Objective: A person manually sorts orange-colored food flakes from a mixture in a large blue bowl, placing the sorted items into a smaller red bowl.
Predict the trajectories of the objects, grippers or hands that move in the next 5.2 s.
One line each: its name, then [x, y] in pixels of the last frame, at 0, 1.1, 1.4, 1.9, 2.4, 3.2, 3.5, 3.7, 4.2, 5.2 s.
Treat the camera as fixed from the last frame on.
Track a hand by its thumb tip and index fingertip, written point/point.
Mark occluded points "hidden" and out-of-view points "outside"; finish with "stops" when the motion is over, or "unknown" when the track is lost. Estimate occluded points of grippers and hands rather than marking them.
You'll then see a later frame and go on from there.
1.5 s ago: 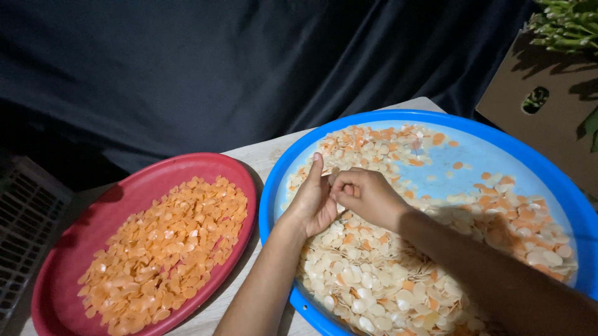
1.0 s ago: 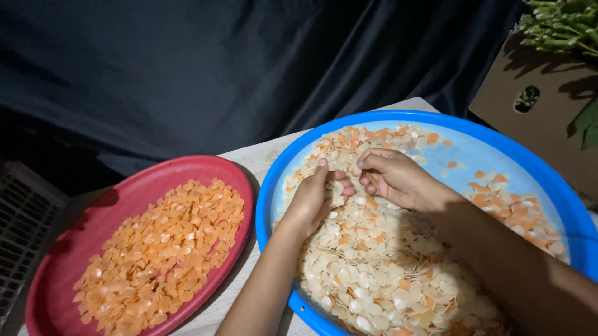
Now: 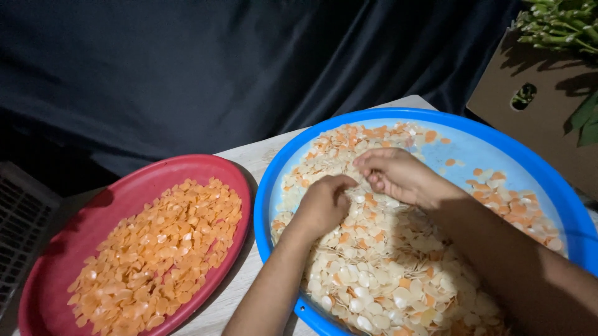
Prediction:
left hand: [345, 196]/[356, 185] [349, 192]/[351, 189] [349, 195]/[350, 193] [365, 222]/[363, 209] [344, 189]/[345, 190] [350, 208]/[345, 200] [364, 247]/[350, 233] [344, 232]/[340, 210] [326, 201]/[326, 192] [314, 179]/[319, 178]
right hand: [362, 165]/[354, 167] [368, 192]/[367, 195] [370, 168]/[367, 174] [376, 193]/[374, 192] [376, 205]/[374, 197] [369, 208]/[369, 206] [373, 186]/[373, 193] [375, 155]/[374, 168] [370, 192]/[364, 189] [375, 191]/[378, 191]

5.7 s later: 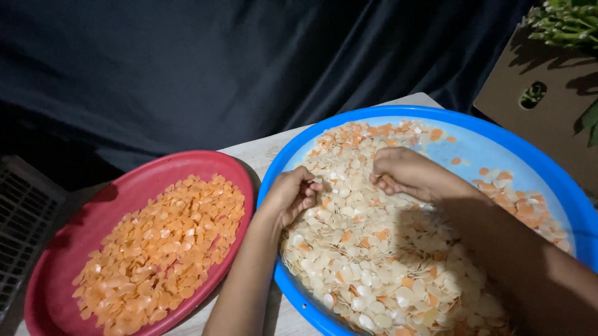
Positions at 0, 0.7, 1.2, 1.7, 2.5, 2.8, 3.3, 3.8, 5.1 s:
small handful of orange flakes: hidden hidden [396, 178] [399, 168] hidden hidden [400, 162] [356, 180] [338, 206]
orange flake: hidden hidden hidden [324, 190] hidden hidden hidden [345, 211] hidden
left hand: [313, 177]/[312, 180] [330, 199]/[332, 199] [331, 208]/[333, 205] [324, 186]/[323, 185] [314, 173]/[315, 182] [320, 172]/[322, 185] [314, 165]/[325, 176] [329, 158]/[364, 196] [326, 159]/[365, 190]
right hand: [373, 171]/[372, 174] [374, 181]/[375, 179] [378, 169]/[377, 172] [384, 147]/[382, 153] [410, 190]/[412, 190] [410, 168]/[407, 175] [392, 142]/[384, 152] [361, 153]/[338, 162] [354, 198]/[349, 199]

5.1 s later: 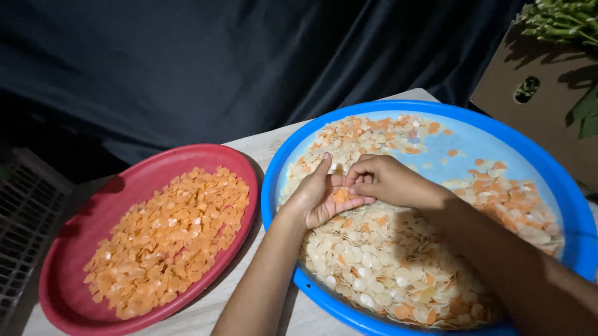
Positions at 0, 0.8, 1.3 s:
left hand: [329, 151]/[366, 181] [328, 167]/[341, 173] [183, 186]/[188, 201]
right hand: [357, 188]/[351, 189] [384, 164]/[381, 159] [373, 179]/[372, 183]

